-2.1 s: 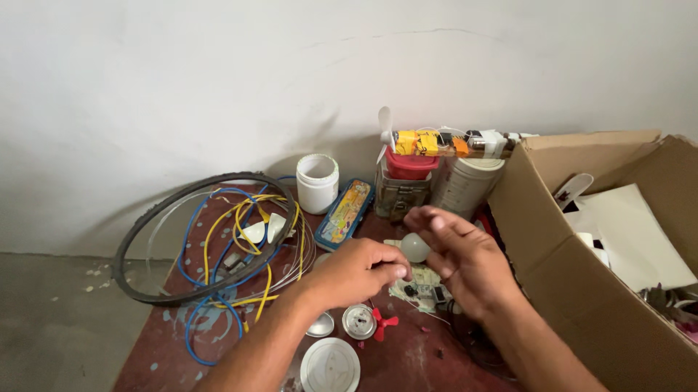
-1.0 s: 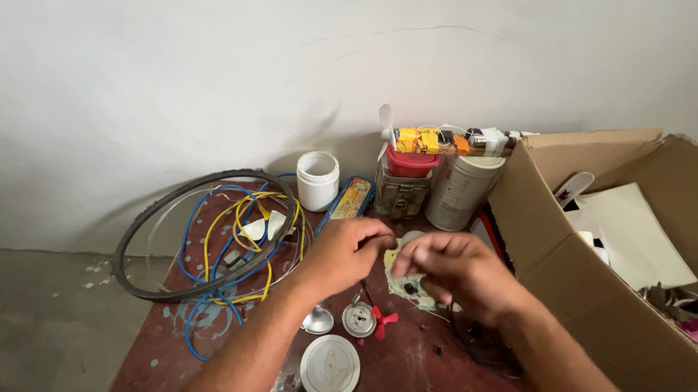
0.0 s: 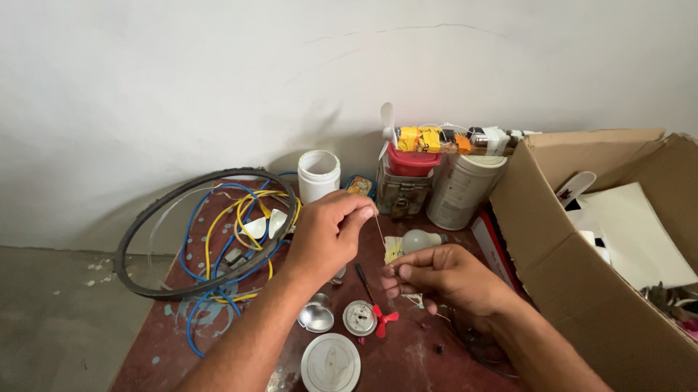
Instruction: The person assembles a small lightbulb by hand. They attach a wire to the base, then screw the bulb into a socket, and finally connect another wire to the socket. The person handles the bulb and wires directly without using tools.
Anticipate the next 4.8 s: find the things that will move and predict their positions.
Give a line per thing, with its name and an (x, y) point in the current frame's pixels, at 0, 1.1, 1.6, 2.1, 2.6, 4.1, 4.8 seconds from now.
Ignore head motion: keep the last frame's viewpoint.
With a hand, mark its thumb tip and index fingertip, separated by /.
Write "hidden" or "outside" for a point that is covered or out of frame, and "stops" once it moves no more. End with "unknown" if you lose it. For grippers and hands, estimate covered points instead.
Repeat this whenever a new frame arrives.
thin copper wire: (386, 246) (417, 235) (404, 236) (394, 248) (399, 245) (397, 246) (395, 249)
left hand: (369, 208)/(370, 207) (400, 257)/(404, 254) (389, 249)/(390, 247) (384, 234)/(388, 230) (385, 236)/(389, 231) (392, 238)/(394, 236) (386, 236)/(389, 233)
right hand: (404, 271)/(391, 274) (449, 222)/(431, 208) (437, 229)/(416, 220) (417, 254)/(399, 254) (420, 248)/(401, 255) (405, 260)/(397, 247) (412, 254)/(402, 260)

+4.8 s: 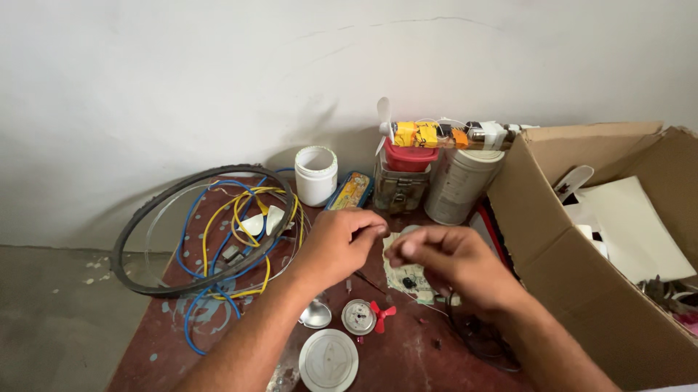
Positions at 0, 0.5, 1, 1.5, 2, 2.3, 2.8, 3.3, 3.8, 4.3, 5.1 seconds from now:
thin copper wire: (394, 245) (390, 249) (393, 252) (401, 248) (409, 228) (399, 251) (428, 219) (422, 220) (423, 215) (429, 216) (424, 219)
left hand: (385, 232)/(388, 229) (384, 230)/(386, 225) (390, 239)/(392, 237) (394, 249)/(396, 245) (396, 252)/(397, 255) (389, 242)/(392, 239) (392, 245)/(392, 253) (361, 245)/(368, 243) (348, 235)/(355, 228) (343, 236)/(343, 221) (406, 221)/(419, 217)
right hand: (411, 250)/(401, 256) (420, 231)/(391, 258) (425, 233)/(398, 259) (428, 235)/(398, 242) (469, 214)/(419, 213) (418, 248)/(394, 267) (487, 194)/(449, 194) (477, 200)/(460, 202) (492, 200)/(481, 199) (467, 203)/(445, 209) (452, 208)/(429, 215)

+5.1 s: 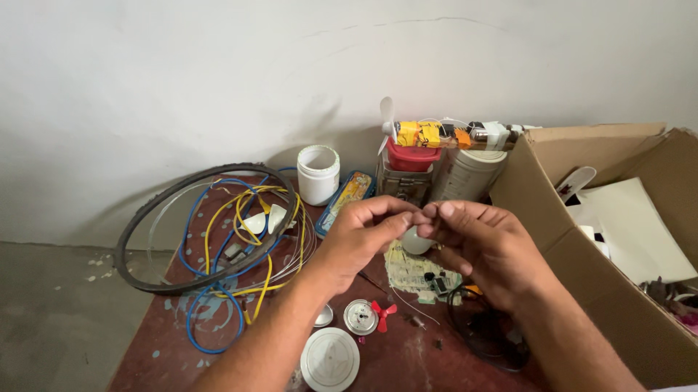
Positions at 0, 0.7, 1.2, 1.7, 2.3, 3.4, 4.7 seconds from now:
thin copper wire: (425, 219) (412, 231) (400, 241) (409, 226) (407, 228) (405, 240) (399, 258)
left hand: (408, 220)/(421, 217) (393, 216)/(397, 212) (392, 227)/(391, 225) (399, 234)/(399, 231) (390, 221)/(394, 218) (397, 249)/(399, 245) (388, 241)/(390, 238)
right hand: (454, 208)/(431, 215) (431, 219)/(412, 237) (410, 250)/(405, 252) (418, 227)/(405, 213) (430, 221)/(411, 230) (438, 220)/(405, 241) (427, 237)/(405, 260)

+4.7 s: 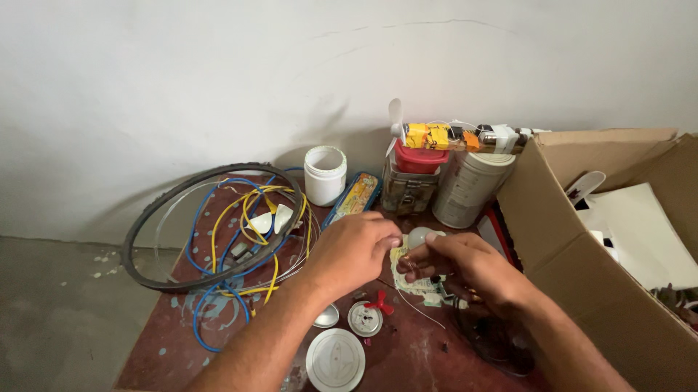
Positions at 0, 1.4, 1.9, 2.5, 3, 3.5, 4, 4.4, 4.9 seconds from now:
thin copper wire: (405, 259) (404, 253) (412, 233) (416, 224) (423, 218) (396, 253) (403, 242) (429, 212) (413, 243)
left hand: (393, 242)/(395, 239) (394, 248)/(398, 244) (402, 252)/(405, 247) (405, 257)/(406, 253) (392, 245)/(397, 241) (389, 233)/(392, 230) (394, 245)/(395, 243) (396, 247)/(397, 245) (382, 241)/(393, 234)
right hand: (432, 239)/(410, 261) (419, 241)/(397, 262) (449, 214)/(411, 223) (466, 211)/(423, 211) (472, 209)/(424, 210) (433, 236)/(400, 258) (439, 237)/(413, 240) (477, 212)/(435, 206) (450, 217)/(416, 240)

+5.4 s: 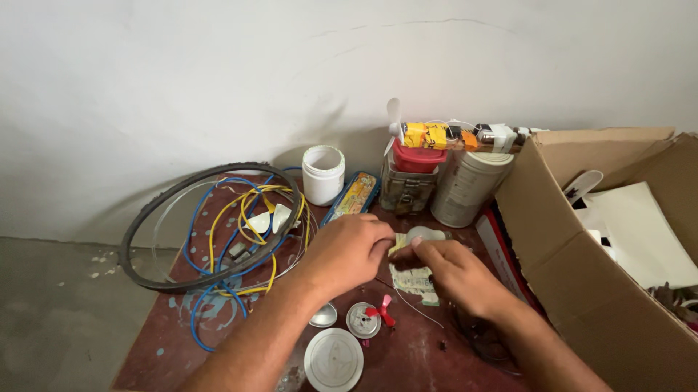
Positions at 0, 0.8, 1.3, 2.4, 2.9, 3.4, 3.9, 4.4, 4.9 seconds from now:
thin copper wire: (397, 252) (402, 246) (422, 239) (407, 250) (409, 220) (430, 209) (406, 246) (398, 253) (409, 260)
left hand: (386, 243)/(389, 241) (394, 254)/(398, 248) (397, 262)/(400, 256) (386, 223)/(388, 221) (394, 238)/(395, 237) (398, 245)/(397, 244) (385, 240)/(391, 237) (392, 240)/(393, 238) (382, 224)/(384, 222)
right hand: (413, 238)/(392, 257) (418, 254)/(415, 223) (455, 221)/(443, 233) (426, 241)/(417, 268) (447, 218)/(420, 206) (468, 206)/(433, 200) (428, 229)/(406, 247) (408, 235)/(392, 255) (427, 241)/(417, 266)

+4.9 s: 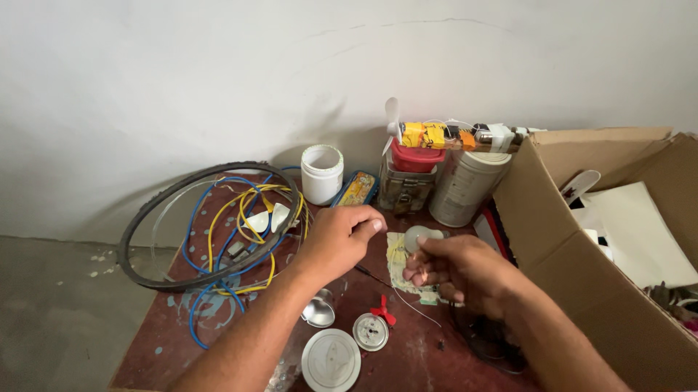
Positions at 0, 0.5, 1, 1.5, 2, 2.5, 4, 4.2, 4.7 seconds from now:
thin copper wire: (408, 259) (401, 269) (415, 222) (401, 252) (401, 245) (414, 218) (396, 254) (409, 229) (393, 258)
left hand: (381, 223)/(383, 221) (378, 220)/(381, 216) (394, 258)/(397, 256) (381, 236)/(385, 234) (388, 260)/(388, 259) (395, 252)/(399, 248) (385, 241)/(388, 238) (386, 244)/(390, 241) (382, 237)/(388, 231)
right hand: (426, 240)/(416, 265) (419, 238)/(402, 274) (462, 206)/(415, 215) (435, 217)/(402, 248) (418, 242)/(397, 243) (465, 216)/(426, 209) (406, 238)/(387, 264) (446, 203)/(398, 223) (433, 227)/(401, 256)

